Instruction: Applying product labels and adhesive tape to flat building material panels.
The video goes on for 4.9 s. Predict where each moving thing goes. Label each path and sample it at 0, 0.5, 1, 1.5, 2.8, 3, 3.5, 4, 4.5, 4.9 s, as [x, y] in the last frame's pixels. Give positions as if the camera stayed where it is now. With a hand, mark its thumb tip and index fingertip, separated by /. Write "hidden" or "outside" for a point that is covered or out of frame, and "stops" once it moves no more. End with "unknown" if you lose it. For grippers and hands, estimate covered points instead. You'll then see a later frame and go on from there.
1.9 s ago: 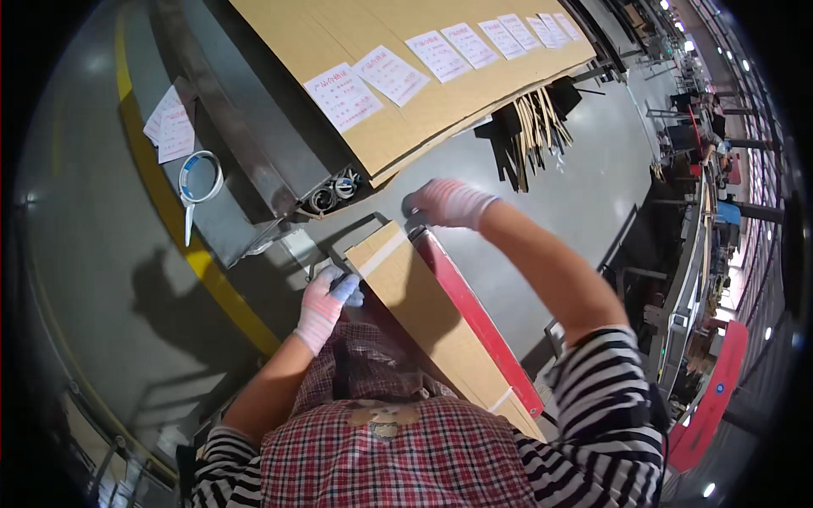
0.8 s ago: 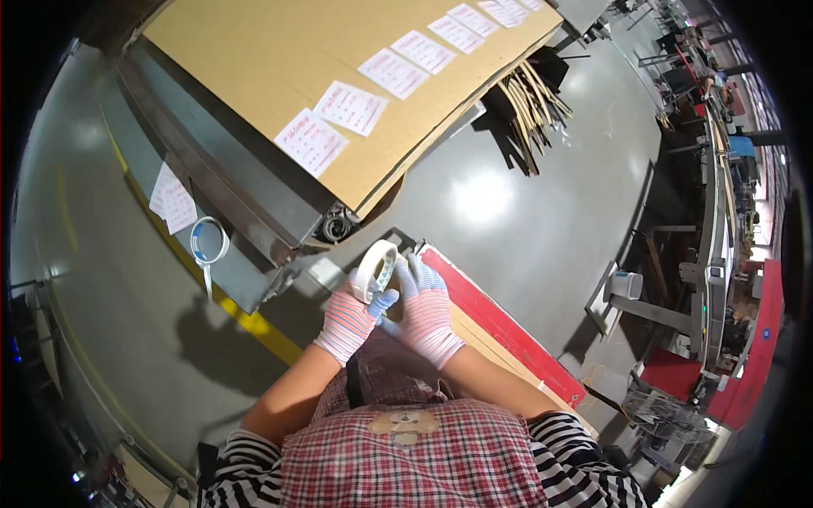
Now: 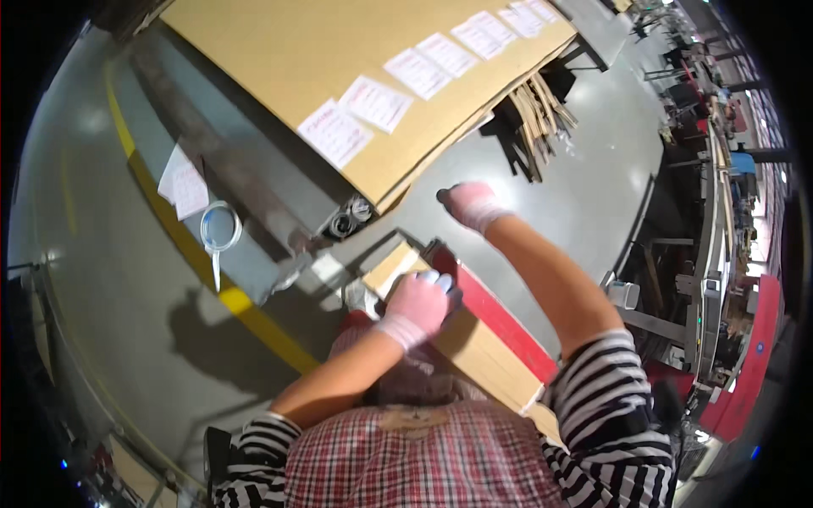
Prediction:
labelled bundle of long tan panel strips: [476, 348] [494, 385] [503, 433] [363, 426] [347, 428] [349, 426] [431, 430] [513, 309] [278, 145] [222, 113]
left hand: [444, 301]/[441, 297] [474, 380]/[506, 350] [521, 465]/[530, 442] [336, 426]/[348, 395] [357, 415]/[333, 396] [368, 412]/[344, 397] [368, 411]/[345, 394] [444, 319]/[478, 309] [234, 132]/[213, 90] [185, 106]/[180, 92]
right hand: [444, 204]/[447, 200] [502, 441]/[493, 435] [569, 411]/[575, 404] [378, 437]/[370, 406] [382, 404]/[377, 387] [376, 397]/[370, 389] [616, 327]/[614, 304] [588, 372]/[590, 358] [558, 354]/[563, 335] [415, 252]/[409, 210]

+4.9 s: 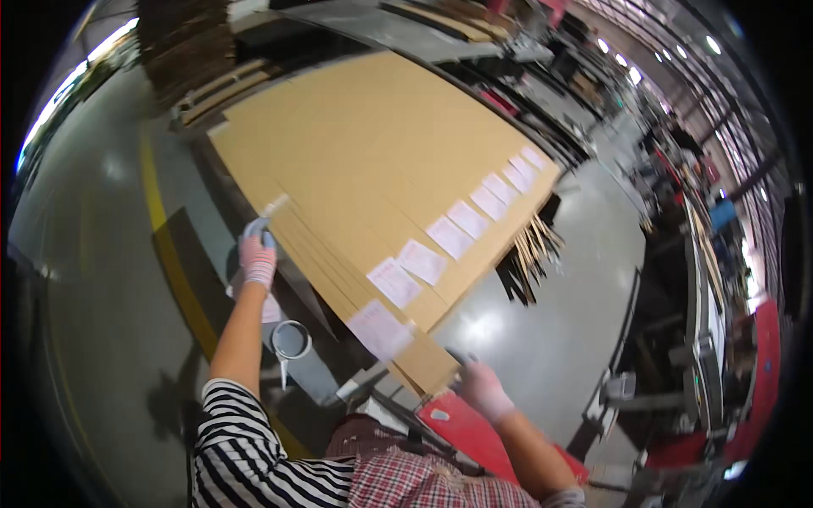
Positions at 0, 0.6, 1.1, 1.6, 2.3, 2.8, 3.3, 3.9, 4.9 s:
white tape roll: hidden hidden [526, 397] [524, 395] [524, 395] [523, 380] [523, 361] [506, 350] [473, 332]
labelled bundle of long tan panel strips: [305, 254] [330, 262] [318, 255] stops
labelled bundle of long tan panel strips: [318, 212] [318, 212] [318, 212] [327, 235] [379, 290] [366, 281] [366, 281] [366, 281] [371, 289]
left hand: [266, 233]/[263, 219] [428, 381]/[426, 341] [435, 305]/[421, 274] [398, 312]/[401, 291] [450, 366]/[453, 351] [513, 392]/[506, 370] [506, 370]/[502, 370] [492, 370]/[485, 355] [434, 360]/[434, 351]
right hand: [454, 378]/[450, 350] [524, 404]/[524, 409] [508, 420]/[505, 399] [437, 325]/[420, 324] [494, 397]/[494, 384] [527, 401]/[523, 394] [523, 387]/[521, 377] [504, 378]/[502, 368] [458, 380]/[465, 343]

